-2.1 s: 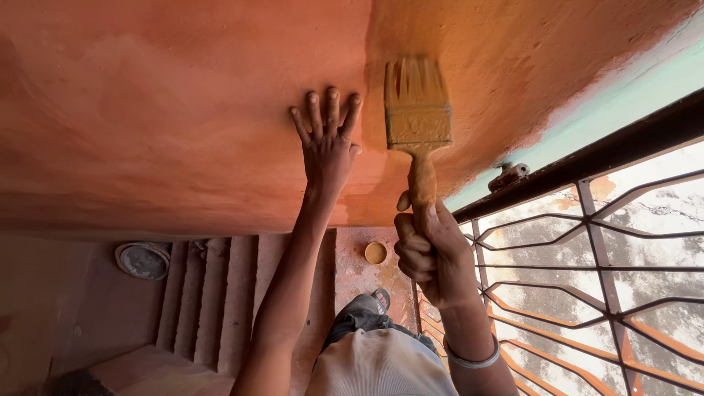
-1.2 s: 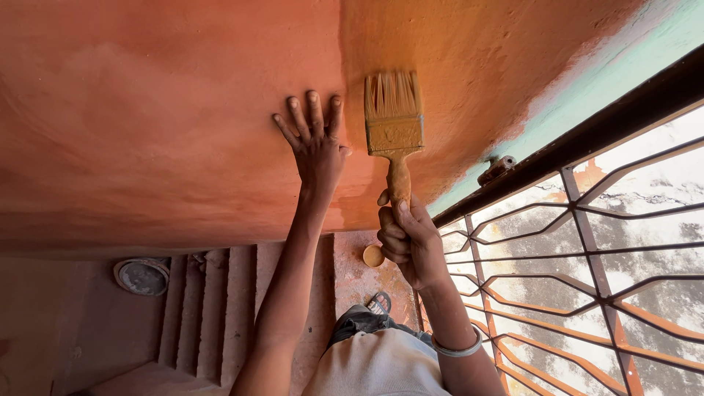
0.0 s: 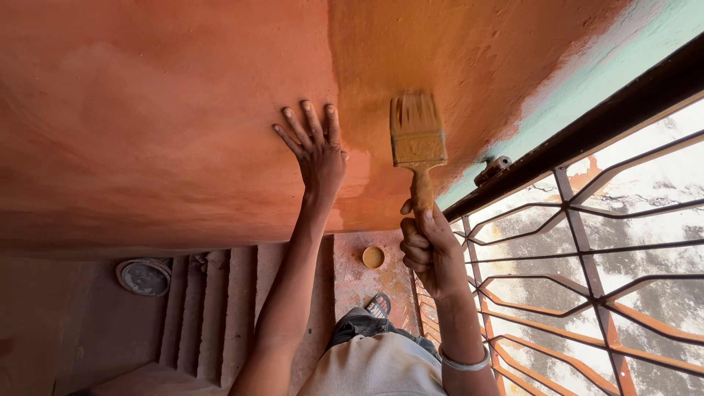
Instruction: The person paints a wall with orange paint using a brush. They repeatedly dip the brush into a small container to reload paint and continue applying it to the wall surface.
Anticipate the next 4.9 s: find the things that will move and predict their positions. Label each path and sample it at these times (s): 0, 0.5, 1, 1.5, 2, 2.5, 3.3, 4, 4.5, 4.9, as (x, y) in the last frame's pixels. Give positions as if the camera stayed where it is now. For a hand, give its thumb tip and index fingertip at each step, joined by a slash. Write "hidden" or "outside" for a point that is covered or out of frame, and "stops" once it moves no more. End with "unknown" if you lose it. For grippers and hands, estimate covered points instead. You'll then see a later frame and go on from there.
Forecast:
wide paintbrush: (419, 151) (399, 199) (395, 175) (432, 142) (408, 177) (390, 201) (401, 193) (411, 197) (447, 148) (396, 186)
left hand: (345, 144)/(329, 108) (343, 148)/(331, 110) (341, 147)/(330, 113) (333, 145)/(330, 112) (354, 150)/(329, 114) (363, 152)/(328, 113) (359, 148)/(327, 112) (359, 150)/(332, 111) (361, 155)/(330, 118) (358, 153)/(332, 122)
right hand: (428, 218)/(411, 215) (404, 228)/(399, 231) (403, 221)/(392, 223) (435, 206)/(413, 202) (416, 216)/(409, 217) (397, 225)/(390, 229) (409, 222)/(399, 230) (418, 221)/(408, 225) (447, 209)/(431, 209) (406, 216)/(398, 221)

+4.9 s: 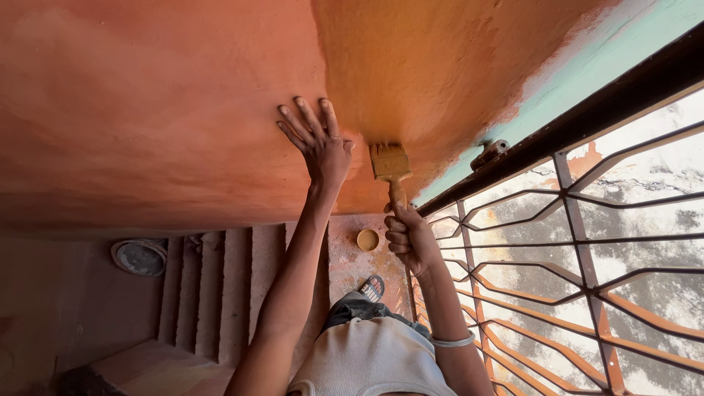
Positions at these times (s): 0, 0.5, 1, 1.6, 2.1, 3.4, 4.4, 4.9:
wide paintbrush: (391, 169) (388, 172) (420, 133) (415, 145) (385, 209) (376, 283) (380, 241) (379, 237)
left hand: (352, 135)/(322, 101) (352, 137)/(323, 101) (352, 139)/(326, 106) (353, 143)/(332, 111) (355, 150)/(342, 116) (334, 184)/(366, 177) (371, 230)/(367, 218) (358, 241)/(354, 241)
right hand: (400, 200)/(392, 205) (394, 206)/(388, 213) (428, 195)/(404, 195) (423, 204)/(403, 206) (391, 231)/(381, 238) (384, 285)/(374, 298) (385, 245)/(395, 242) (387, 244)/(394, 240)

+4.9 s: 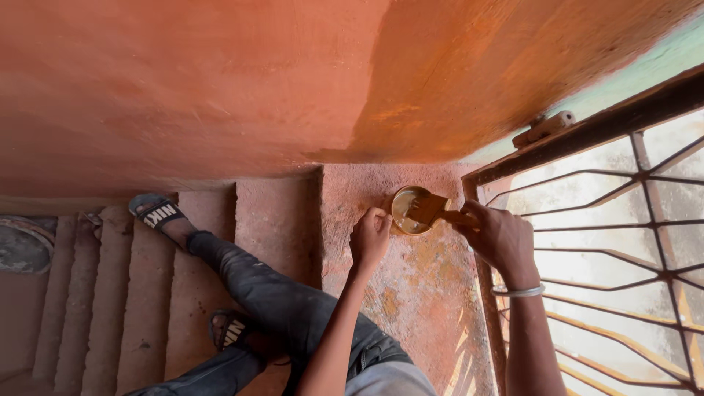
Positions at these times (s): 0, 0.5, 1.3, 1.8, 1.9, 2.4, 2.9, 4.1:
wide paintbrush: (436, 211) (432, 210) (435, 210) (447, 220) (449, 225) (460, 239) (462, 228) (458, 173)
small round paint cup: (412, 210) (425, 209) (427, 215) (427, 216) (427, 218) (427, 216) (427, 217) (423, 188)
left hand: (390, 215)/(382, 214) (409, 222)/(404, 225) (411, 228)/(402, 231) (414, 230)/(401, 227) (414, 231)/(401, 226) (410, 228)/(399, 221) (410, 229)/(399, 221) (382, 156)/(375, 138)
right hand: (452, 224)/(464, 216) (438, 213)/(441, 209) (440, 210)/(448, 209) (468, 223)/(467, 222) (475, 239)/(467, 232) (498, 263)/(489, 251) (507, 259)/(497, 257) (480, 160)/(463, 168)

